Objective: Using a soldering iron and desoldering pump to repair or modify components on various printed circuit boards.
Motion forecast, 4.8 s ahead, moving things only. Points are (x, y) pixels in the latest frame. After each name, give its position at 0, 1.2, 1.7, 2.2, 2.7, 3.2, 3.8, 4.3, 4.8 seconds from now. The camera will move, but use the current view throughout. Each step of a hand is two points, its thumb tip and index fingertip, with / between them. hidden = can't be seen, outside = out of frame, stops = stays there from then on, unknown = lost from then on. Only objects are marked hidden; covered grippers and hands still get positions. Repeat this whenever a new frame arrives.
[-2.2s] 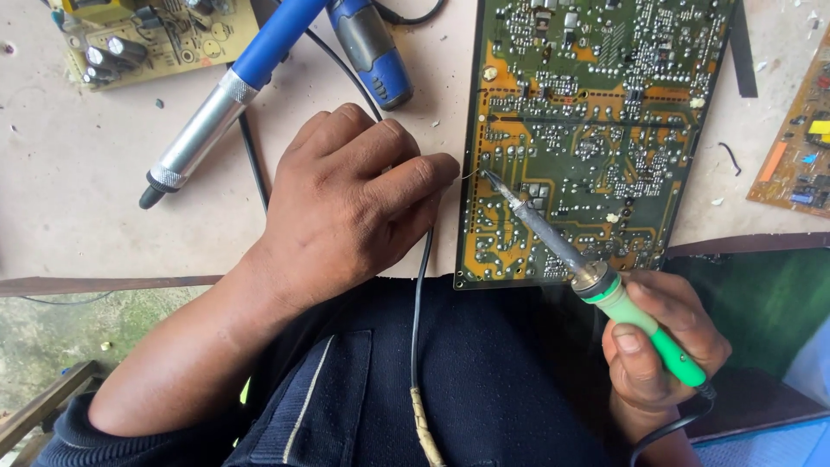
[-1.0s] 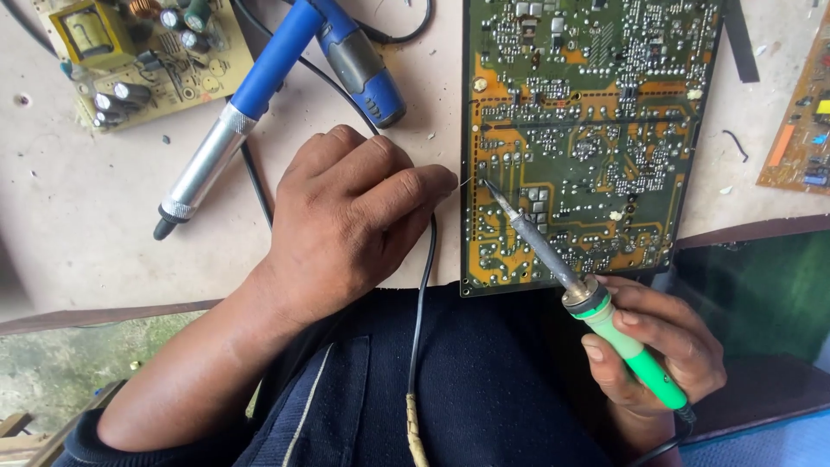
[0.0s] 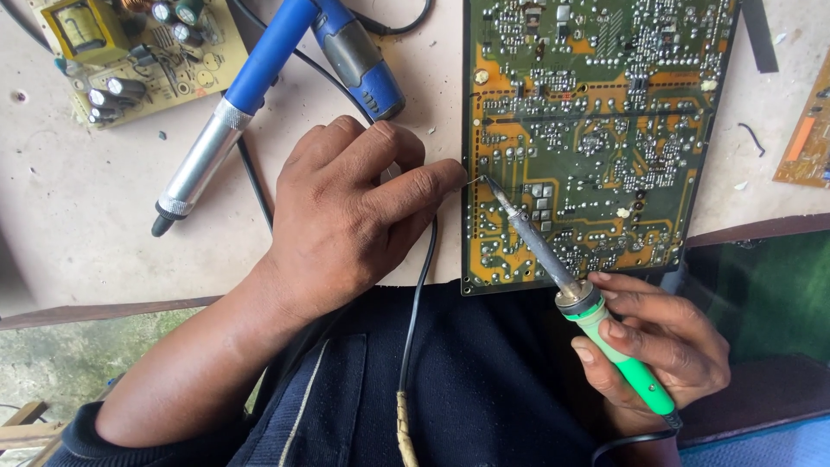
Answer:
blue and silver desoldering pump: (235, 114) (235, 114) (235, 114) (235, 114) (235, 114) (235, 114) (235, 114) (246, 93) (139, 59)
thin solder wire: (473, 180) (475, 180) (477, 180) (448, 183) (429, 200) (408, 217) stops
left hand: (439, 168)/(459, 171) (445, 168)/(466, 162) (446, 165)/(466, 161) (425, 187)/(428, 178) (456, 219)/(412, 210) (489, 296)/(453, 117) (485, 292)/(448, 128) (292, 126)/(234, 57) (181, 93)/(143, 32)

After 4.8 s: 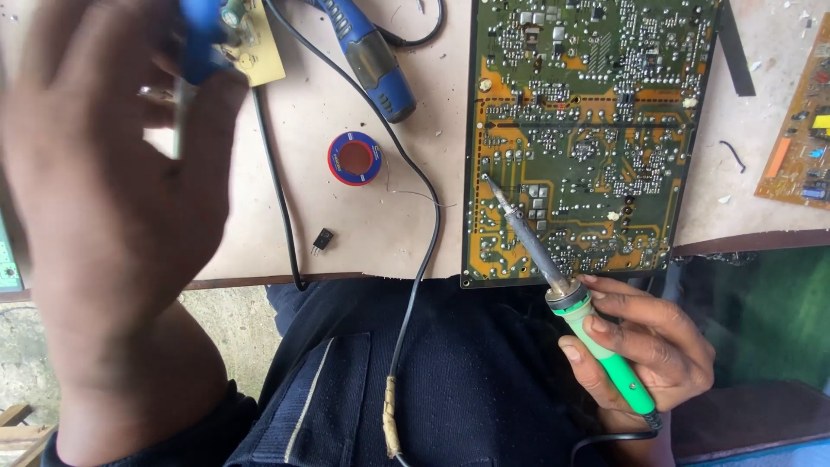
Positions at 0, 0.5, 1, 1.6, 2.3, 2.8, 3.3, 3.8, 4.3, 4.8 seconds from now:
green-handled soldering iron: (568, 298) (569, 300) (569, 298) (571, 298) (571, 298) (569, 300) (635, 290) (682, 280) (772, 250) (773, 194)
blue and silver desoldering pump: (197, 52) (273, 99) (349, 127) (417, 84) (438, 93) (455, 123) (292, 90) (194, 94) (411, 88) (466, 242)
left hand: (230, 82)/(206, 28) (254, 45)/(277, 0) (332, 20)/(318, 12) (460, 75)/(440, 24) (485, 97)/(479, 52) (516, 148)/(509, 141) (207, 31)/(334, 48) (46, 37)/(220, 103) (430, 136)/(430, 123) (471, 259)/(460, 211)
right hand: (566, 340)/(593, 324) (566, 340)/(595, 325) (566, 341)/(596, 323) (569, 340)/(598, 321) (568, 340)/(595, 321) (567, 339)/(595, 324) (633, 336)/(662, 320) (690, 333)/(728, 313) (746, 303)/(803, 285) (756, 243)/(808, 224)

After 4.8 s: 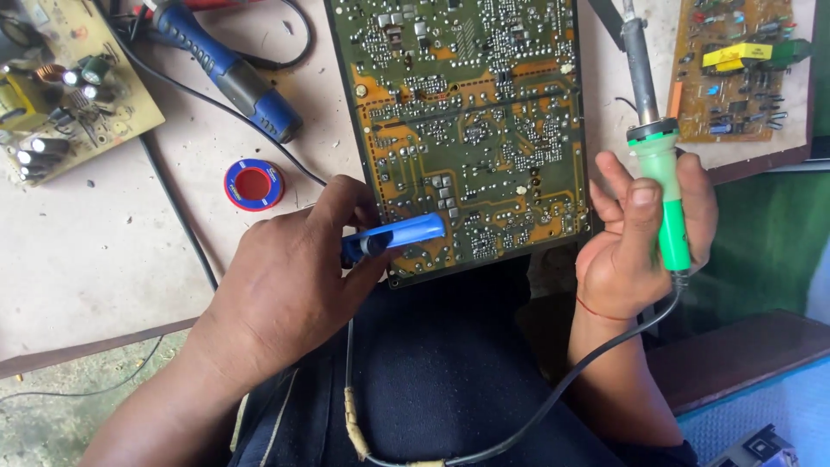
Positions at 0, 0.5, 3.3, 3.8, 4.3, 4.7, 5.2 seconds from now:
green-handled soldering iron: (654, 137) (659, 131) (756, 125) (673, 90) (648, 55) (665, 98) (569, 172)
blue and silver desoldering pump: (376, 243) (350, 228) hidden (372, 187) (335, 218) (347, 225) (284, 238)
large green and orange circuit board: (469, 122) (469, 122) (469, 122) (469, 122) (449, 98) (455, 117) (427, 124)
left hand: (387, 258)/(363, 214) (378, 238)/(336, 199) unknown
right hand: (648, 187)/(692, 159) (658, 183)/(697, 157) (742, 192)/(800, 166) (665, 144)/(711, 118) (640, 102)/(674, 77) (652, 155)/(687, 131) (577, 233)/(607, 205)

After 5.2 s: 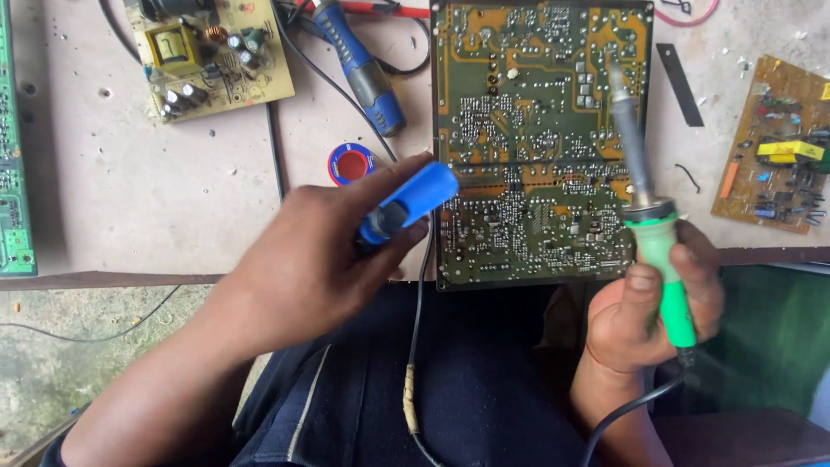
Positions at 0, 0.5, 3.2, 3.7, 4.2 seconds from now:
green-handled soldering iron: (650, 215) (642, 224) outside outside (644, 233)
blue and silver desoldering pump: (396, 214) (302, 101) hidden (134, 70) (288, 101)
left hand: (415, 233)/(420, 158) (304, 158)/(297, 109) unknown
right hand: (647, 272)/(681, 252) (643, 280)/(670, 259) outside (693, 23)/outside (682, 277)/(694, 238)

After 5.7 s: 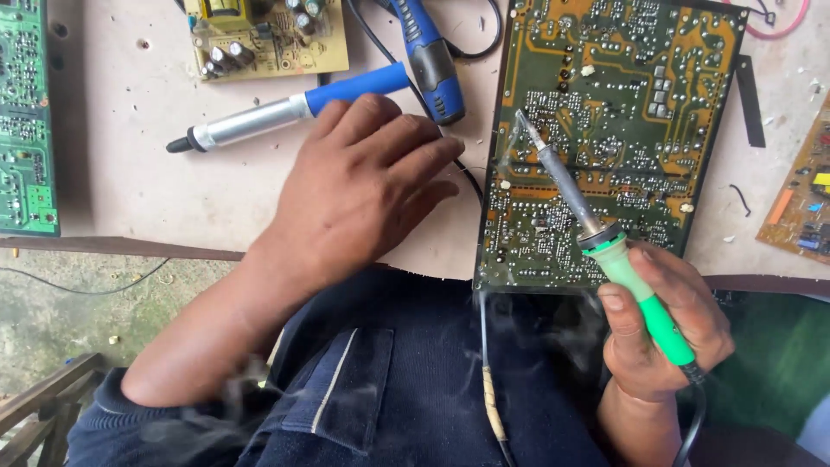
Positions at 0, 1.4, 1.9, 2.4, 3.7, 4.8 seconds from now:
green-handled soldering iron: (602, 241) (594, 248) (599, 247) (602, 247) (601, 244) (620, 248)
left hand: (454, 172)/(451, 140) (463, 111)/(451, 98) (465, 103)/(473, 94) (467, 101)/(475, 96) (469, 101)/(475, 101) (469, 107)/(472, 104)
right hand: (612, 287)/(640, 260) (601, 292)/(633, 267) (604, 289)/(637, 266) (610, 290)/(639, 261) (604, 287)/(633, 261) (635, 294)/(671, 263)

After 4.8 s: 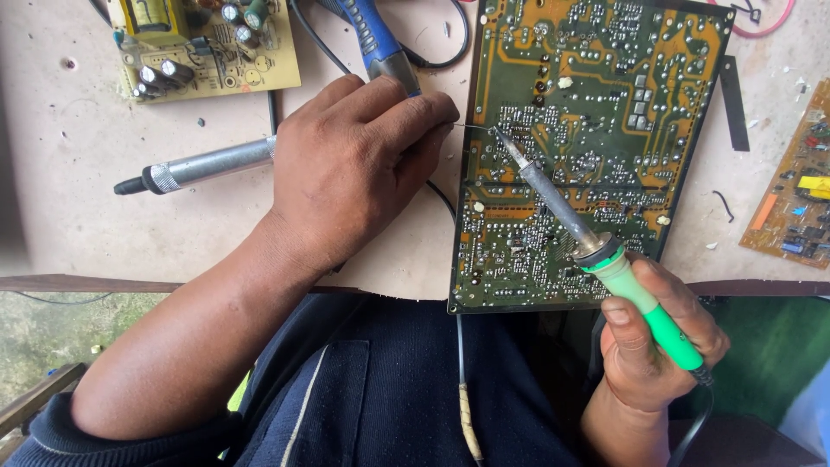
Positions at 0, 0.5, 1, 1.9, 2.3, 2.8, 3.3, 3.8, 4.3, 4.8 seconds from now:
green-handled soldering iron: (600, 256) (594, 252) (578, 264) (576, 261) stops
blue and silver desoldering pump: (233, 158) (233, 158) (233, 158) (233, 158) (233, 158) (233, 158) (233, 158) (233, 158) (233, 158) (307, 126)
thin solder wire: (472, 126) (472, 119) (473, 118) (472, 117) (470, 120) (472, 117) (466, 111) (454, 115) (439, 113) (439, 113)
left hand: (437, 120)/(441, 117) (435, 113)/(441, 114) (435, 113)/(442, 112) (436, 118)/(441, 111) (430, 119)/(442, 113) (433, 116)/(443, 108) (433, 109)/(443, 103) (413, 131)/(434, 89) (360, 124)/(364, 101) (284, 145)/(313, 104)
right hand: (615, 304)/(652, 272) (607, 300)/(637, 269) (584, 305)/(613, 279) (581, 306)/(612, 276) (586, 303)/(614, 273) (585, 302)/(615, 273) (580, 302)/(611, 276) stops

